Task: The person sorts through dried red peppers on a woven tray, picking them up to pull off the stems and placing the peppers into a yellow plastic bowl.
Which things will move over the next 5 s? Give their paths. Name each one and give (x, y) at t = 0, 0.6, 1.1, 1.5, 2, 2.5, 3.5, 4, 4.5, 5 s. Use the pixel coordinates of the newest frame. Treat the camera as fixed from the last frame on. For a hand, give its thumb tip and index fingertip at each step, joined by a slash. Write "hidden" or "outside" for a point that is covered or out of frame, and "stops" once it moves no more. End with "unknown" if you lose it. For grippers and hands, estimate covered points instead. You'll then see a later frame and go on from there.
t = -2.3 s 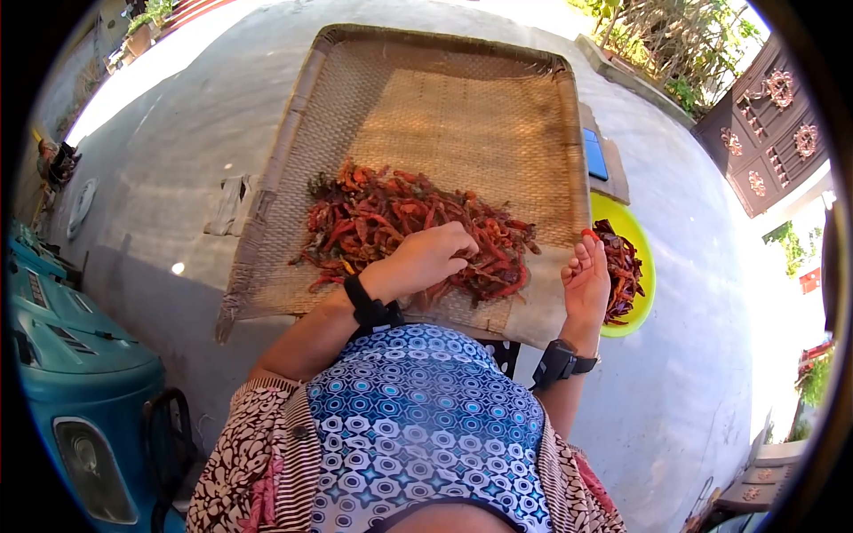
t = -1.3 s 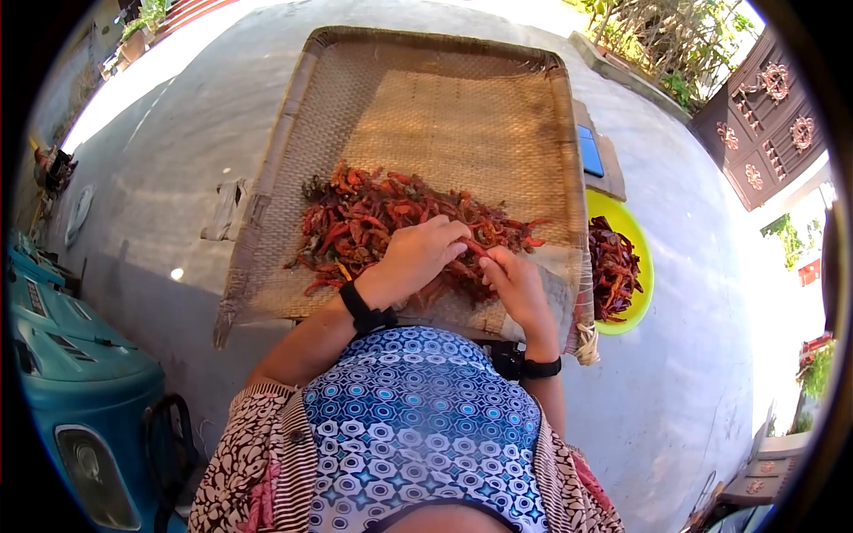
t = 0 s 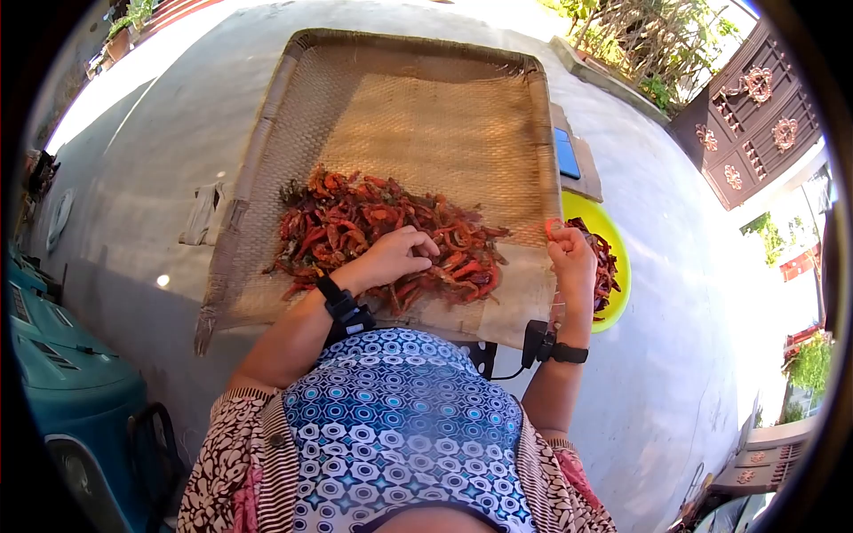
dried red pepper: hidden hidden (438, 263) (592, 222) hidden hidden hidden hidden hidden hidden
dried red pepper: hidden hidden hidden hidden (486, 237) (584, 212) hidden hidden hidden hidden
dried red pepper: hidden hidden hidden hidden hidden hidden hidden hidden (445, 194) (465, 244)
left hand: (430, 264)/(435, 254) (430, 263)/(435, 255) (425, 248)/(428, 252) (425, 248)/(428, 251) (425, 250)/(427, 252) (426, 225)/(429, 224) (436, 245)/(440, 235) (431, 196)/(442, 188) (434, 193)/(436, 190) (448, 249)/(451, 239)
right hand: (553, 245)/(555, 240) (507, 237)/(514, 231) (453, 269)/(457, 258) (531, 228)/(528, 223) (492, 242)/(494, 240) (576, 231)/(566, 225) (456, 246)/(456, 242) (578, 242)/(566, 235) (509, 247)/(506, 241) (478, 252)/(474, 255)

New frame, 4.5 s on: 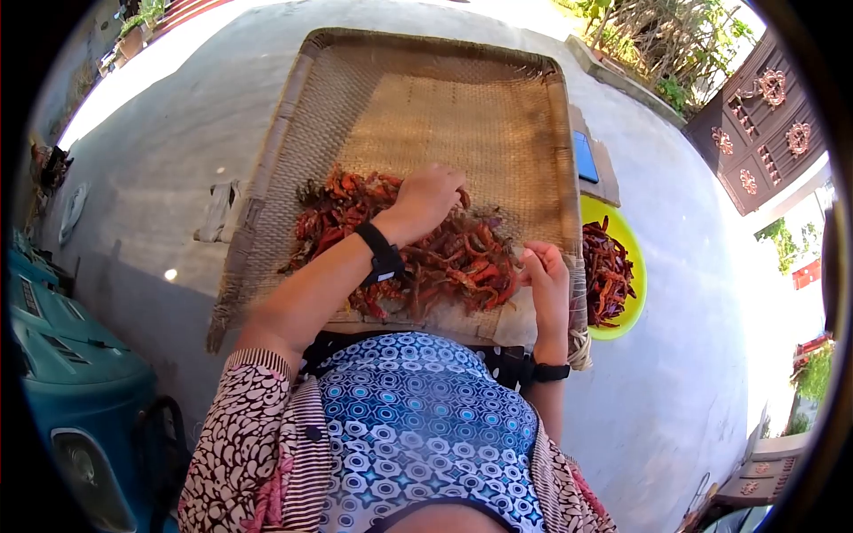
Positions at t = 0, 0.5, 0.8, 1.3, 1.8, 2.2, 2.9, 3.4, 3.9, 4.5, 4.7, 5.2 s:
dried red pepper: (464, 197) (484, 249) hidden hidden hidden hidden hidden hidden hidden hidden hidden hidden
dried red pepper: hidden hidden hidden (473, 267) (614, 231) hidden hidden hidden hidden hidden hidden hidden
dried red pepper: hidden hidden (505, 291) (505, 291) (505, 291) (495, 297) (499, 261) hidden hidden hidden hidden hidden
dried red pepper: hidden hidden hidden hidden hidden hidden hidden (482, 275) (482, 275) (482, 275) (483, 275) (467, 250)
left hand: (453, 196)/(455, 193) (467, 254)/(469, 243) (460, 277)/(465, 265) (461, 263)/(463, 256) (450, 280)/(455, 268) (443, 255)/(443, 253) (466, 288)/(465, 281) (441, 228)/(442, 223) (439, 257)/(434, 241) (440, 256)/(430, 245) (441, 257)/(430, 246) (443, 260)/(439, 236)
right hand: (527, 252)/(525, 246) (496, 257)/(493, 260) (592, 245)/(577, 237) (487, 279)/(485, 273) (595, 249)/(581, 240) (512, 285)/(521, 283) (494, 265)/(494, 267) (530, 265)/(528, 261) (502, 289)/(509, 281) (532, 262)/(530, 258) (497, 278)/(502, 267) (479, 261)/(485, 260)

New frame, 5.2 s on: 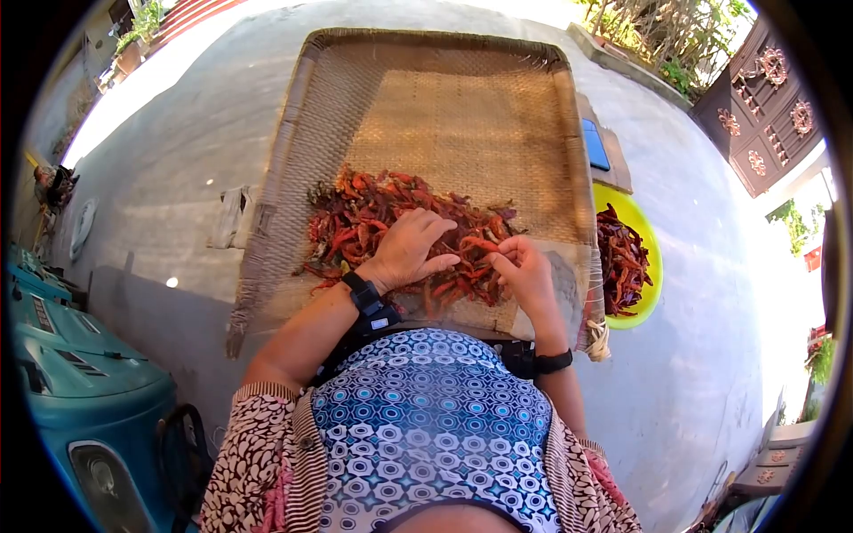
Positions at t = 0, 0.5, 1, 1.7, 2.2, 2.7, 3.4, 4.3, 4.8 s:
dried red pepper: (480, 244) (585, 218) hidden hidden hidden hidden hidden hidden hidden
dried red pepper: hidden hidden hidden (487, 249) (605, 202) hidden hidden hidden hidden
dried red pepper: hidden hidden hidden (485, 268) (485, 268) (487, 259) (609, 208) hidden hidden
right hand: (493, 254)/(499, 253) (594, 231)/(586, 230) (499, 260)/(497, 252) (506, 258)/(504, 252) (586, 230)/(580, 222) (505, 262)/(505, 256) (607, 229)/(599, 220) (541, 240)/(538, 242) (485, 250)/(486, 242)

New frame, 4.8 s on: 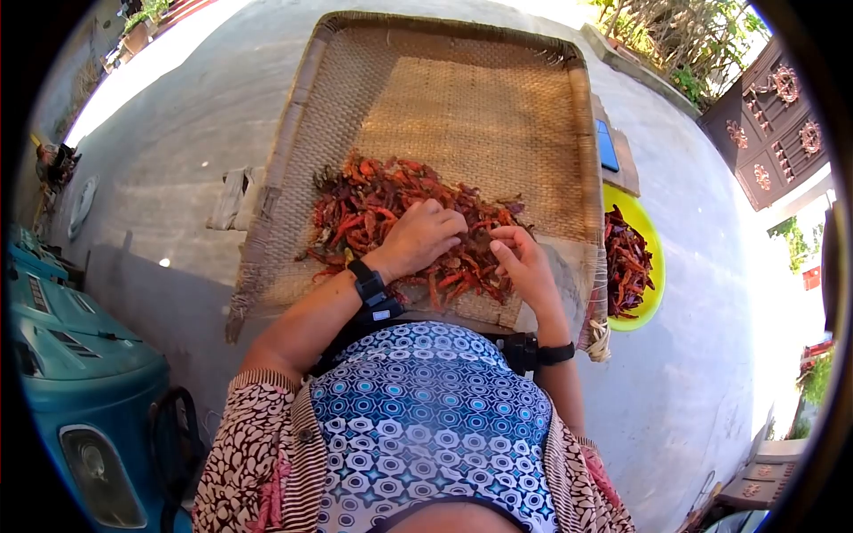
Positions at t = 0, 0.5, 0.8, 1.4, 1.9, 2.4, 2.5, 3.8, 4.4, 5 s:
dried red pepper: hidden (507, 239) (635, 223) hidden hidden hidden hidden hidden hidden hidden
dried red pepper: hidden hidden hidden (469, 213) (573, 202) hidden hidden hidden hidden hidden
left hand: (455, 244)/(462, 232) (453, 236)/(458, 210) (447, 227)/(456, 196) (446, 229)/(460, 203) (443, 233)/(455, 208) (452, 225)/(459, 206) (453, 223)/(459, 202) (455, 221)/(468, 206) (463, 196)/(463, 188) (461, 210)/(464, 203)
right hand: (493, 244)/(494, 236) (514, 246)/(515, 246) (626, 235)/(617, 224) (480, 216)/(477, 210) (600, 216)/(595, 207) (477, 225)/(478, 219) (473, 229)/(474, 230) (541, 219)/(534, 225) (555, 215)/(547, 209) (524, 224)/(519, 225)

